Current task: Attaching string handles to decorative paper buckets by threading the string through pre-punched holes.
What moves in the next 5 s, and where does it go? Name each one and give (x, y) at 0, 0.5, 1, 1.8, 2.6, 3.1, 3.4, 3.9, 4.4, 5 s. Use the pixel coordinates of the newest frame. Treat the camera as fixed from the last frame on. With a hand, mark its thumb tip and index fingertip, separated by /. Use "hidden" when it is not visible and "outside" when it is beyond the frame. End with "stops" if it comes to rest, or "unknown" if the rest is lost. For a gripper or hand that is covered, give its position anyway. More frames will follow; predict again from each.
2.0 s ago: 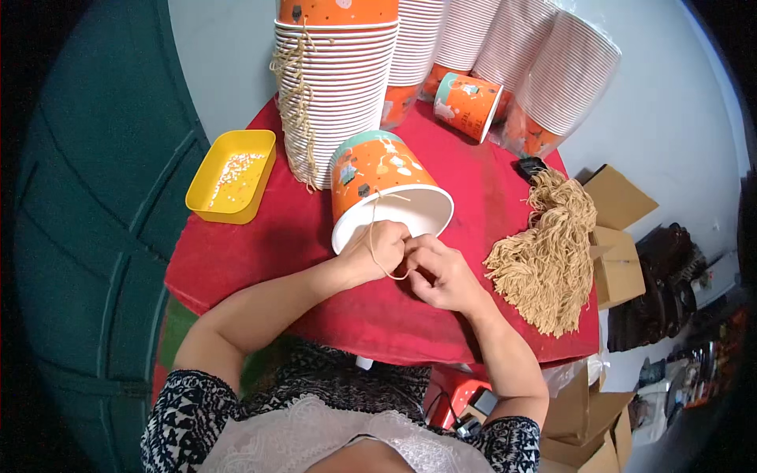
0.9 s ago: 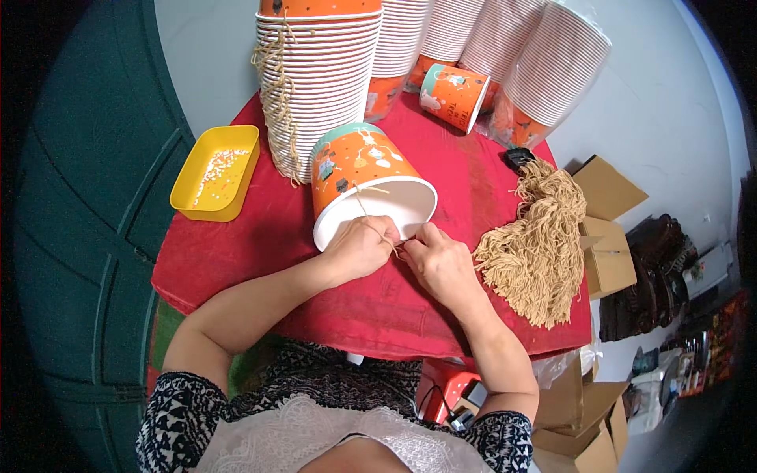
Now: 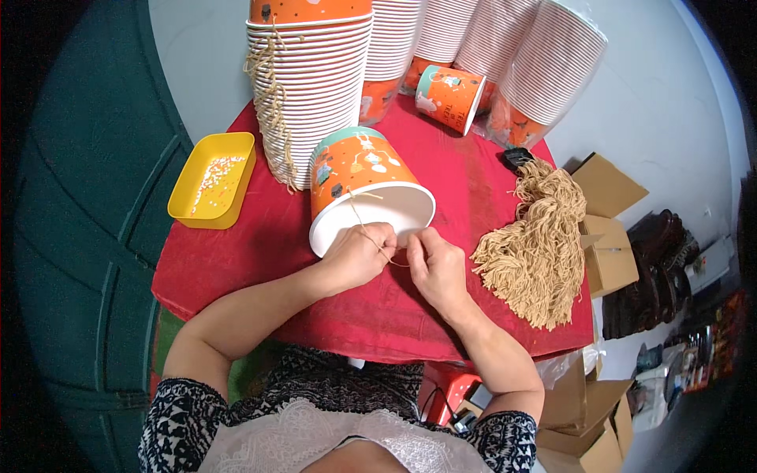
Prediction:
tan string handle: (374, 242) (366, 243) (362, 240) (363, 241) (356, 242) (356, 242) (357, 242) (356, 242) (359, 245) (364, 248)
right hand: (409, 240)/(415, 244) (403, 245)/(410, 232) (401, 251)/(405, 241) (395, 246)/(399, 243) (394, 247)/(400, 245) (393, 249)/(401, 241) (394, 252)/(399, 246) (393, 259)/(396, 253) (393, 249)/(392, 247) (395, 248)/(393, 251)

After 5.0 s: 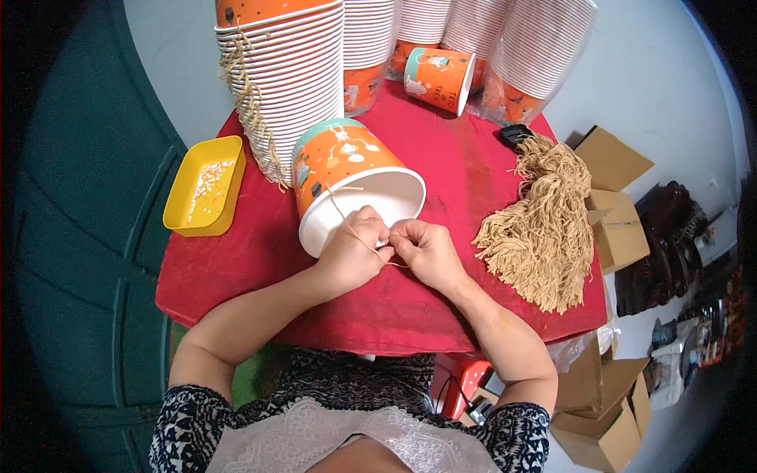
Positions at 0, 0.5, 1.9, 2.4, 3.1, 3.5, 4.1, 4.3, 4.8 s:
orange decorated paper bucket: (355, 182) (354, 182) (372, 194) (362, 259) (379, 236) (369, 236) (359, 226) (366, 247) (339, 277)
tan string handle: (362, 240) (358, 236) (402, 271) (434, 307) (387, 242) (377, 258) (426, 213) (432, 228) (383, 326)
left hand: (383, 247)/(381, 241) (376, 236)/(374, 238) (375, 368)/(358, 360) (311, 326)/(313, 162) (378, 301)/(347, 196) (377, 297)/(338, 196) (372, 287)/(296, 220) (343, 304)/(282, 233) (286, 293)/(314, 196)
right hand: (394, 238)/(392, 241) (398, 247)/(400, 244) (427, 208)/(419, 219) (423, 228)/(421, 241) (414, 234)/(383, 234) (383, 249)/(377, 260) (358, 294)/(364, 291) (376, 318)/(381, 314) (390, 354)/(399, 360)

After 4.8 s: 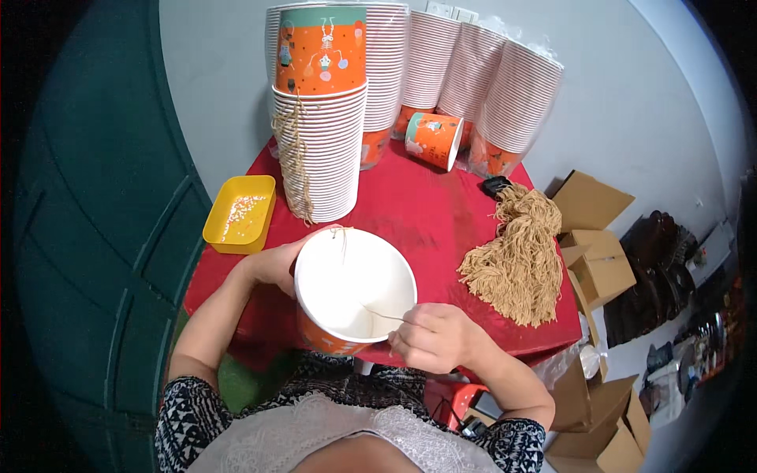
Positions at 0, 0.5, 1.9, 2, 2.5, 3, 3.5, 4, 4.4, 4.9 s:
orange decorated paper bucket: (352, 293) (354, 265) (374, 242) (377, 243) (373, 244) (387, 255) (333, 231) (265, 231) (213, 126) (299, 1)
tan string handle: (390, 317) (402, 266) (411, 257) (412, 263) (409, 264) (383, 269) (359, 273) (336, 276) (268, 231) (339, 73)
left hand: (309, 303)/(336, 229) (326, 312)/(329, 210) (373, 292)/(399, 232) (373, 294)/(400, 233) (368, 297)/(400, 238) (363, 300)/(365, 264) (325, 304)/(316, 255) (295, 296)/(247, 259) (213, 202)/(170, 148) (283, 26)/outside
right hand: (394, 340)/(402, 341) (434, 307)/(431, 292) (409, 267)/(398, 278) (411, 263)/(402, 278) (396, 273)/(402, 284) (423, 259)/(430, 276) (423, 258)/(419, 268) (347, 273)/(347, 291) (386, 280)/(378, 268) (390, 287)/(385, 286)

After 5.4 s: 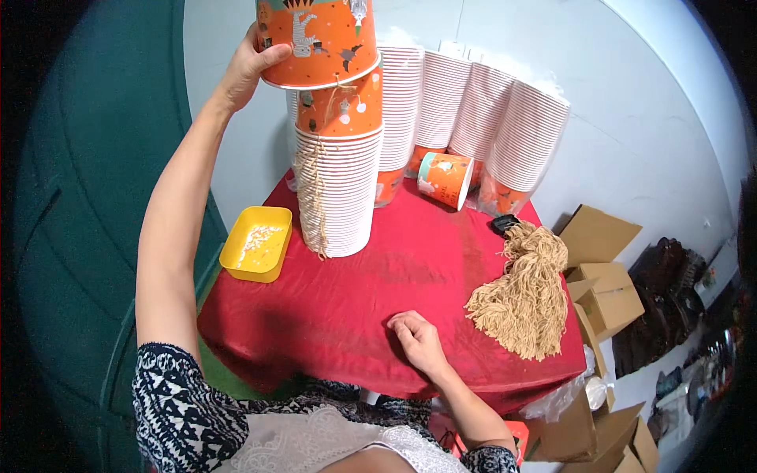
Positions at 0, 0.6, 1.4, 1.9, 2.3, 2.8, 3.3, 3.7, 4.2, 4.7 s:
orange decorated paper bucket: (317, 35) (325, 24) (342, 78) (346, 81) (347, 73) (346, 80) (343, 85) stops
tan string handle: (330, 101) (320, 86) (322, 134) (326, 135) (324, 130) (323, 136) (323, 142) (325, 144) (323, 147) hidden
left hand: (288, 48)/(285, 20) (288, 34)/(301, 26) (300, 48)/(318, 46) (362, 78)/(305, 39) (337, 66)/(310, 36) (337, 71)/(314, 42) (339, 80)/(311, 47) (337, 56)/(322, 9) (348, 57)/(350, 42) (433, 198)/(432, 190)

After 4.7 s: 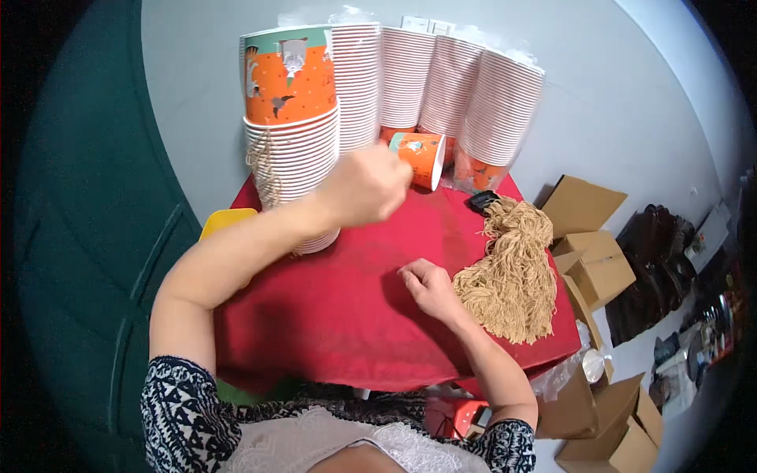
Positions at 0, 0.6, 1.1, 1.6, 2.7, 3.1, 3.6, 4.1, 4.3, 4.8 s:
orange decorated paper bucket: (420, 160) (415, 154) (434, 176) (395, 231) (377, 242) stops
left hand: (395, 183)/(392, 175) (424, 185)/(426, 175) (411, 177)/(411, 172) (361, 237)/(362, 231) (390, 342)/(396, 336) (386, 342)/(390, 337) stops
right hand: (402, 275)/(402, 274) (400, 282)/(398, 284) (426, 269)/(422, 272) (470, 248)/(462, 254) (543, 271)/(545, 270) (532, 266)/(534, 262) (507, 270)/(507, 262) (498, 262)/(496, 257) (499, 260)/(497, 254) (492, 270)/(491, 268)

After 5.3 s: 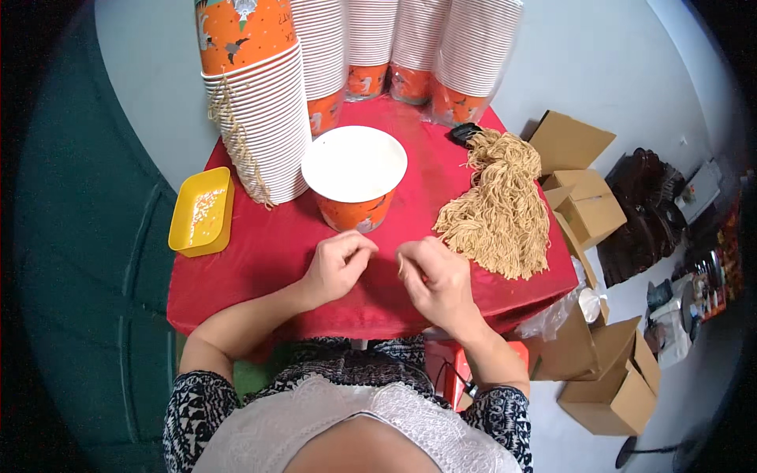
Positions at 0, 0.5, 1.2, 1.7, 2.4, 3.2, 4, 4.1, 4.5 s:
tan string handle: (400, 265) (379, 244) (424, 277) (381, 250) (403, 268) (402, 262) (412, 266) (414, 267) (401, 262)
left hand: (368, 250)/(376, 250) (385, 257)/(390, 260) (369, 268)/(349, 279) (381, 229)/(353, 243) (380, 183)/(384, 185) (384, 193)/(389, 192) (394, 202)/(393, 209) (394, 203)/(393, 210) (382, 202)/(385, 207)
right hand: (399, 266)/(401, 261) (394, 255)/(396, 248) (368, 289)/(361, 284) (385, 250)/(382, 249) (403, 200)/(399, 207) (396, 192)/(393, 200) (405, 200)/(400, 217) (405, 203)/(402, 222) (395, 202)/(390, 212)

